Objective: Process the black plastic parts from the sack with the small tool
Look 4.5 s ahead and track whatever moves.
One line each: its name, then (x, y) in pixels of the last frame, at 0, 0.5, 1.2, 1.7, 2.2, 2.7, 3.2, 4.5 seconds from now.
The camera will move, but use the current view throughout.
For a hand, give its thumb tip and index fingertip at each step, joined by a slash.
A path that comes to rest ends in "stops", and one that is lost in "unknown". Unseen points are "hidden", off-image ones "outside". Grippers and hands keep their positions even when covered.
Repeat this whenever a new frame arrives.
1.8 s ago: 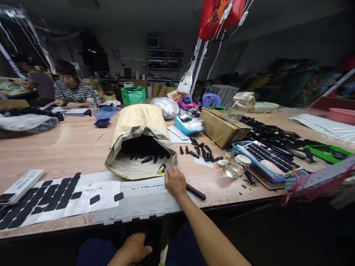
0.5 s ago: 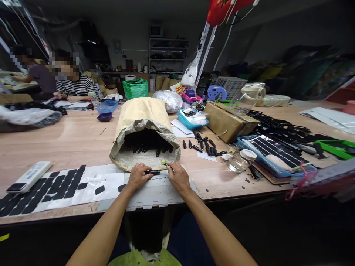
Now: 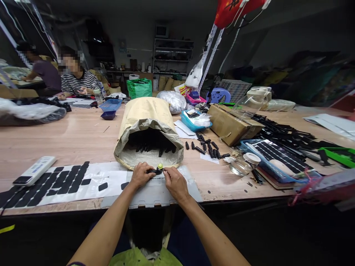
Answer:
small mallet with yellow tip and black handle: (174, 183) (184, 179) (187, 178) (187, 178) (186, 177) (186, 177) (182, 178) (185, 176)
black plastic part: (154, 171) (154, 172) (162, 221) hidden hidden hidden hidden hidden
left hand: (155, 173)/(155, 171) (154, 173)/(155, 171) (163, 218)/(161, 216) unknown
right hand: (165, 172)/(162, 170) (170, 165)/(168, 163) (172, 166)/(172, 165) (172, 166)/(172, 165) (172, 166)/(172, 165) (172, 166)/(172, 165) (173, 167)/(170, 165) (171, 164)/(170, 162)

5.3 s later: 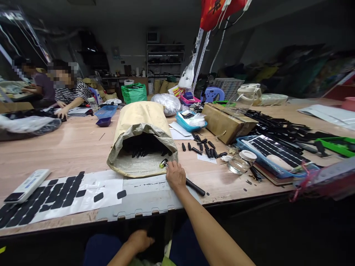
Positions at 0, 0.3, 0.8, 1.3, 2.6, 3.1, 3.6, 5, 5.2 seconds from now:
small mallet with yellow tip and black handle: (183, 179) (183, 179) (182, 178) (182, 180) (182, 180) (182, 180) (182, 180) (183, 180) (172, 181)
black plastic part: hidden hidden (141, 156) (152, 174) (153, 175) (164, 240) hidden hidden hidden
right hand: (168, 167)/(168, 166) (168, 167)/(168, 166) (168, 167)/(168, 166) (168, 166)/(166, 164) (168, 168)/(167, 166) (168, 168)/(167, 166) (168, 168)/(168, 167) (168, 168)/(167, 166) (163, 170)/(160, 167)

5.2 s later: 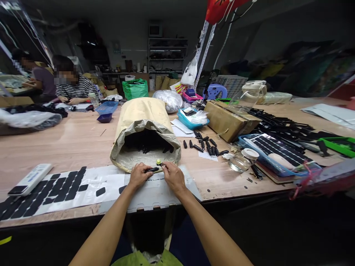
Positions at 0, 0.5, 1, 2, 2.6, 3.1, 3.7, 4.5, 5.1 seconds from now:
small mallet with yellow tip and black handle: (174, 177) (167, 182) (183, 177) (183, 176) (182, 176) (183, 175) (183, 177) (170, 179) (183, 177)
left hand: (152, 172)/(153, 169) (151, 172)/(153, 170) (152, 172)/(152, 169) (160, 236)/(161, 227) (141, 148)/(140, 144) (147, 166)/(150, 162) (152, 170)/(154, 167) (153, 170)/(154, 167) (153, 167)/(153, 168)
right hand: (164, 166)/(161, 164) (159, 170)/(155, 168) (169, 164)/(168, 162) (169, 165)/(168, 163) (169, 164)/(168, 162) (169, 164)/(168, 163) (169, 163)/(167, 161) (161, 167)/(157, 165) (169, 165)/(168, 163)

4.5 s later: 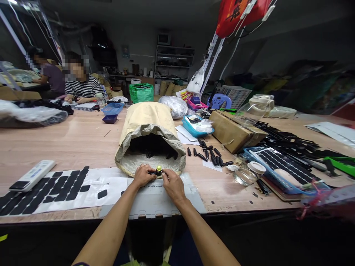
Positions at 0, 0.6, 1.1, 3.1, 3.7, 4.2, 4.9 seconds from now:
small mallet with yellow tip and black handle: (174, 186) (186, 185) stops
black plastic part: hidden hidden hidden hidden hidden (151, 168) (154, 175)
left hand: (156, 175)/(157, 172) (156, 172)/(156, 172) (153, 169)/(154, 174) (164, 252)/(162, 247) (152, 155)/(150, 151) (145, 170)/(148, 164) (154, 177)/(155, 174)
right hand: (164, 173)/(161, 170) (172, 172)/(171, 168) stops

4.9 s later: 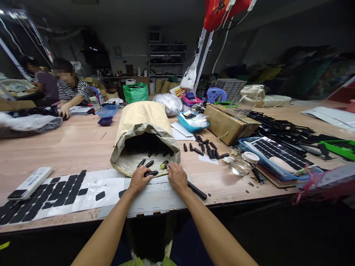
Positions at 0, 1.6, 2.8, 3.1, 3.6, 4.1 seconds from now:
black plastic part: (141, 163) (141, 163) (141, 163) (141, 163) (147, 164) (152, 172)
left hand: (151, 175)/(152, 172) (152, 176)/(153, 175) (160, 241)/(160, 237) (157, 192)/(158, 193) (145, 164)/(145, 164) (151, 174)/(151, 172)

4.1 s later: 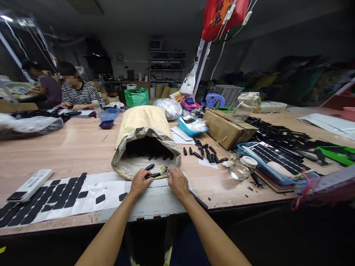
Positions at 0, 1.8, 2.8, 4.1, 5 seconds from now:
small mallet with yellow tip and black handle: (184, 187) (186, 184) (177, 179) (184, 184) (183, 183)
left hand: (151, 178)/(152, 175) (156, 245)/(156, 235) (152, 175)/(152, 173) (151, 172)/(152, 174) (163, 253)/(162, 241)

